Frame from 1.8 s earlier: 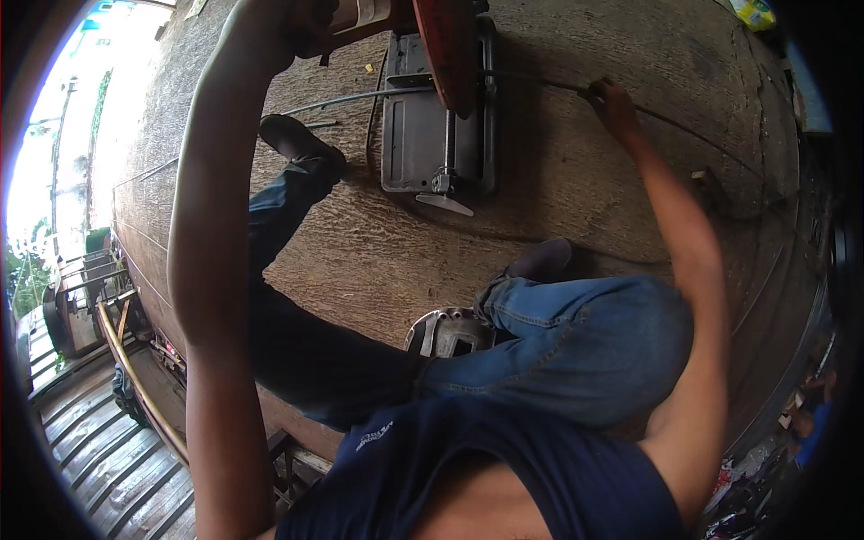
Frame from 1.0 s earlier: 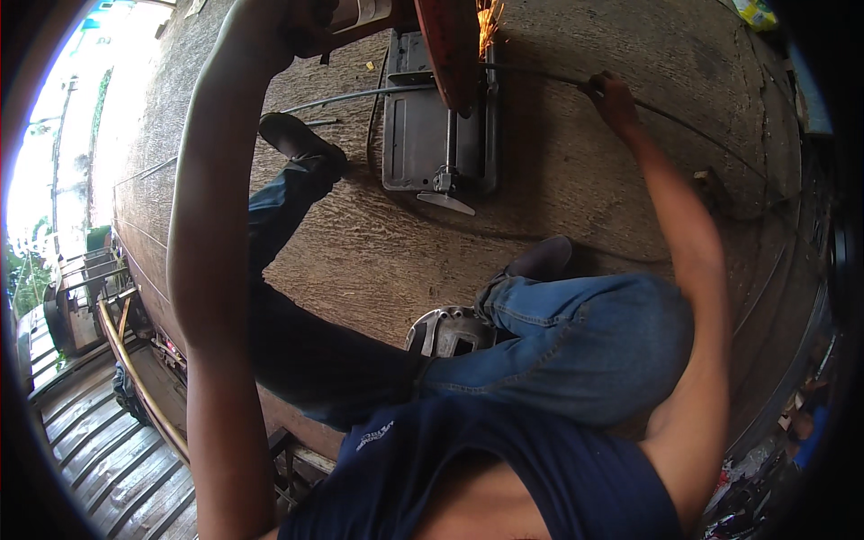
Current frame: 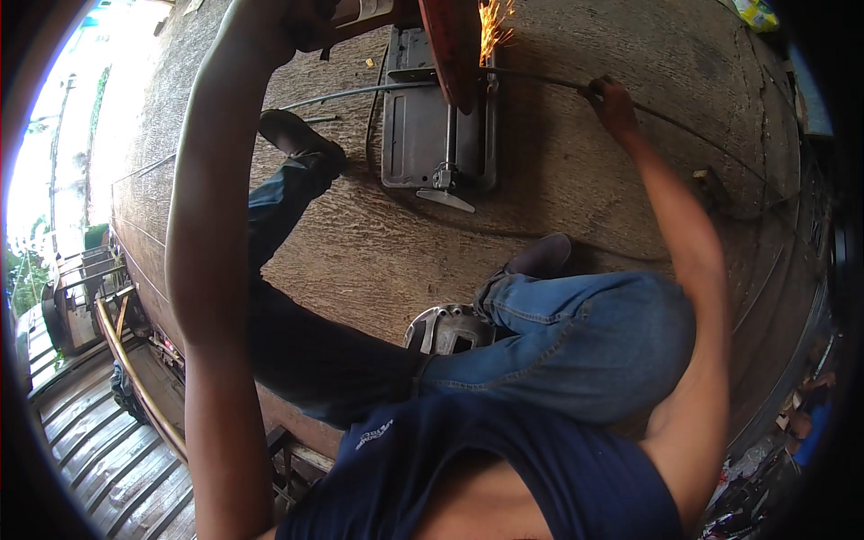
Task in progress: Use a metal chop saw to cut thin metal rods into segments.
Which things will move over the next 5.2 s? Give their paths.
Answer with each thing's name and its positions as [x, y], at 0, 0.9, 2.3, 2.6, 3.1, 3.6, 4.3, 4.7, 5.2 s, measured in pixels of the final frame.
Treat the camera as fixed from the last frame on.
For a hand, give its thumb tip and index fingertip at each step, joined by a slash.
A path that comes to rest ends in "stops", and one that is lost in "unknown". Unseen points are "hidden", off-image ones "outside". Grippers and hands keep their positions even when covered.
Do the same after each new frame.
chop saw with red blade guard: hidden hidden hidden hidden hidden [455, 55] [452, 50] [455, 32] [443, 4]
thin metal rod segment: [648, 111] [648, 114] [647, 115] [646, 115] [645, 114] [646, 118] [647, 114] [671, 142] [746, 140]
right hand: [584, 91]/[593, 89] [583, 96]/[591, 92] [584, 97]/[591, 93] [583, 97]/[591, 93] [581, 96]/[589, 93] [586, 97]/[590, 94] [586, 95]/[592, 91] [617, 132]/[617, 118] [690, 90]/[698, 70]

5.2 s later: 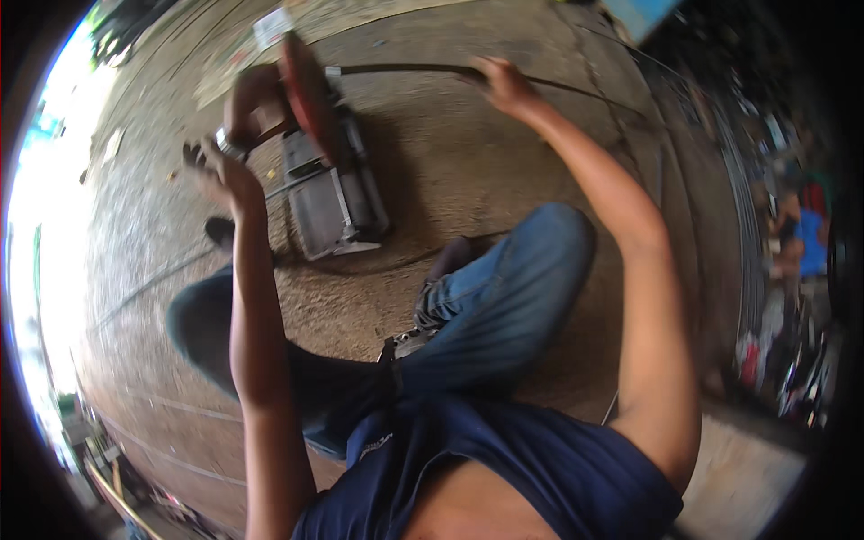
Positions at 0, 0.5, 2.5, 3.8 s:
thin metal rod segment: [520, 78] [506, 72] [323, 91] [374, 76]
left hand: [217, 130]/[204, 135] [391, 65]/[397, 57] [155, 163]/[170, 143] [137, 228]/[134, 222]
right hand: [463, 77]/[468, 62] [423, 69]/[431, 57] [620, 99]/[610, 89] [559, 48]/[550, 46]

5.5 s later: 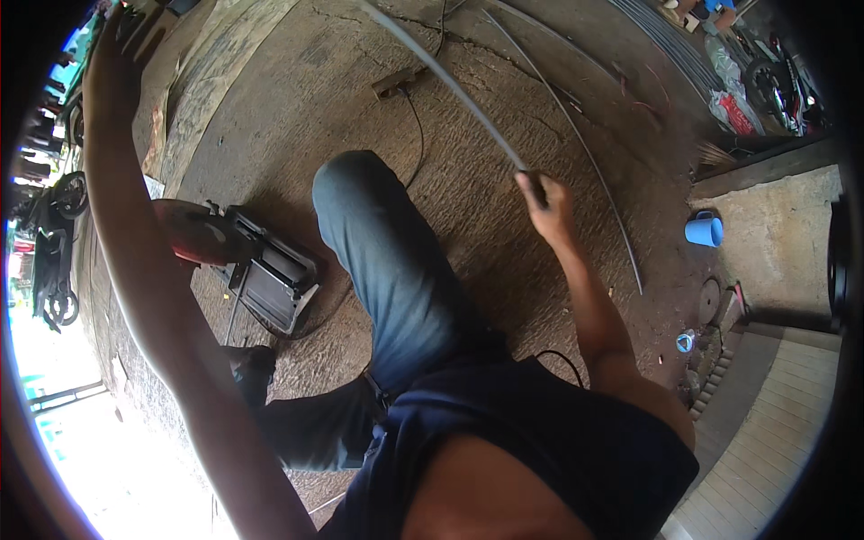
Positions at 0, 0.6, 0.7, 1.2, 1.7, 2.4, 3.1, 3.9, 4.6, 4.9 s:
thin metal rod segment: [459, 92] [559, 106] [556, 108] [557, 95] [557, 90] [561, 102] [567, 114] [507, 127] [313, 197] [313, 197]
left hand: [126, 27]/[129, 1] [177, 143]/[171, 133] [187, 142]/[178, 135] [210, 170]/[199, 159] [213, 195]/[201, 184] [217, 192]/[204, 182] [191, 217]/[179, 208] [108, 383]/[107, 376] [239, 333]/[242, 339] [232, 339]/[234, 343]
right hand: [517, 180]/[517, 187] [591, 188]/[599, 206] [590, 183]/[600, 200] [589, 177]/[603, 172] [586, 170]/[593, 170] [594, 192]/[600, 186] [585, 186]/[596, 172] [354, 23]/[346, 11] [332, 283]/[338, 284] [323, 281]/[327, 279]

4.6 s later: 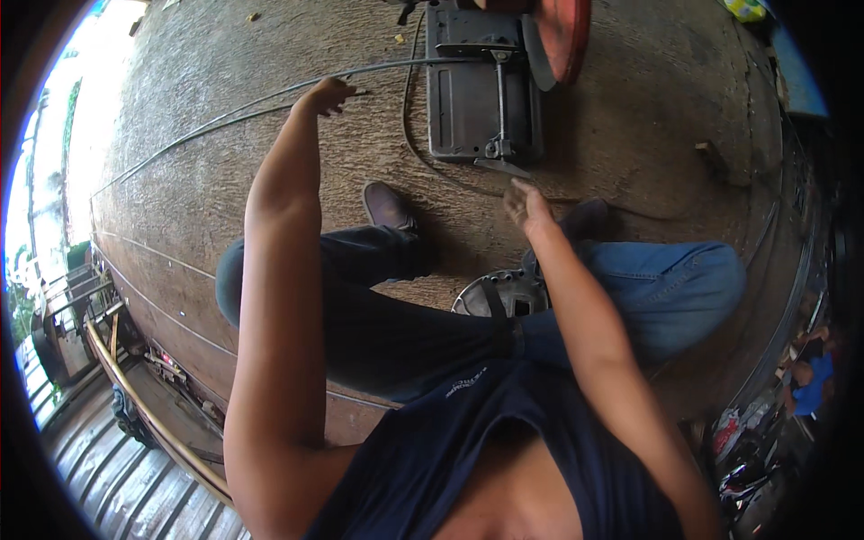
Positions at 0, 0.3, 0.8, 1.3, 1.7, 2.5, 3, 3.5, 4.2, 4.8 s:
left hand: [358, 88]/[348, 93] [348, 87]/[337, 87] [263, 53]/[251, 44] [301, 71]/[297, 40] [303, 82]/[283, 56] [332, 75]/[311, 48] [335, 74]/[312, 48] [338, 76]/[316, 48] [342, 77]/[323, 44] [334, 98]/[314, 69]
right hand: [516, 179]/[513, 182] [499, 158]/[500, 159] [483, 155]/[487, 155] [475, 164]/[490, 162] [500, 167]/[480, 173] [415, 216]/[410, 213] [379, 226]/[377, 232] [415, 223]/[424, 193] [417, 236]/[415, 224] [458, 211]/[467, 202]

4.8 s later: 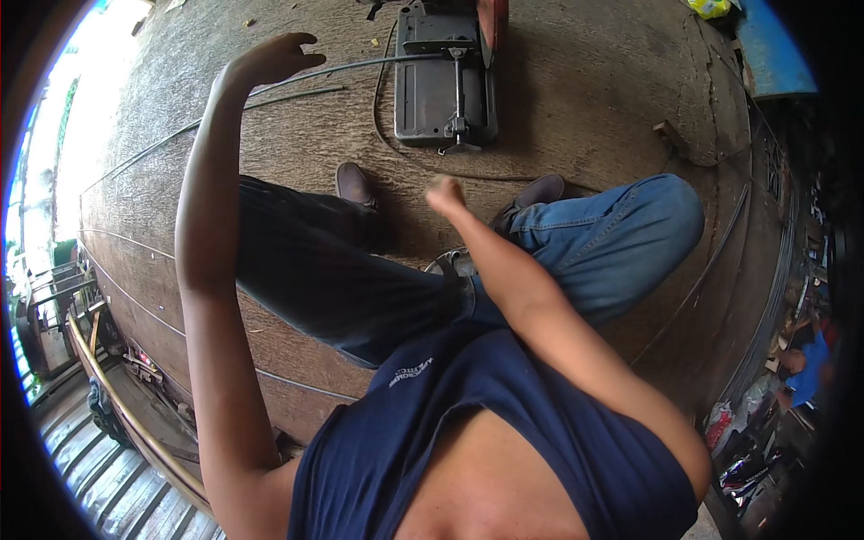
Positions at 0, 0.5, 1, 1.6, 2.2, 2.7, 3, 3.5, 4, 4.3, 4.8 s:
chop saw with red blade guard: [493, 24] [493, 24] [493, 24] [493, 24] [493, 24] [493, 24] [493, 24] [493, 24] outside outside outside
long thin metal rod: [305, 77] [322, 63] [336, 63] [376, 57] [365, 58] stops
left hand: [324, 62]/[312, 43] [345, 60]/[342, 41] [347, 73]/[351, 59] [387, 68]/[387, 39] [390, 64]/[389, 58] [250, 51]/[239, 44] outside outside outside outside outside
right hand: [430, 190]/[439, 184] [405, 183]/[407, 179] [408, 181]/[414, 189] [390, 196]/[399, 201] [385, 196]/[393, 205] [463, 145]/[465, 161] [545, 123]/[544, 123] [515, 126]/[512, 127] [517, 129]/[514, 130] [513, 132]/[512, 132] [502, 131]/[498, 133]

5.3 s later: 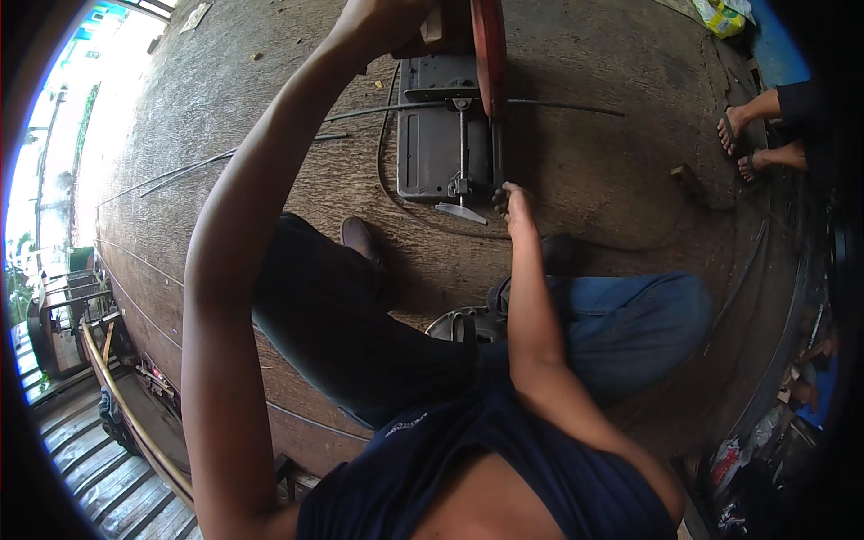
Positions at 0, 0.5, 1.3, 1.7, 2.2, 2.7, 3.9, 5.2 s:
chop saw with red blade guard: [487, 57] [490, 59] [489, 56] [491, 59] [484, 68] [490, 71] [499, 69] [568, 110]
long thin metal rod: [354, 113] [354, 113] [360, 112] [383, 109] [401, 107] [421, 104] [429, 104] [532, 120]
right hand: [504, 183]/[500, 186] [534, 171]/[533, 171] [527, 98]/[522, 103] [571, 105]/[567, 107] [522, 100]/[519, 103] [593, 105]/[583, 114] [568, 106]/[561, 106] [637, 129]/[632, 127]

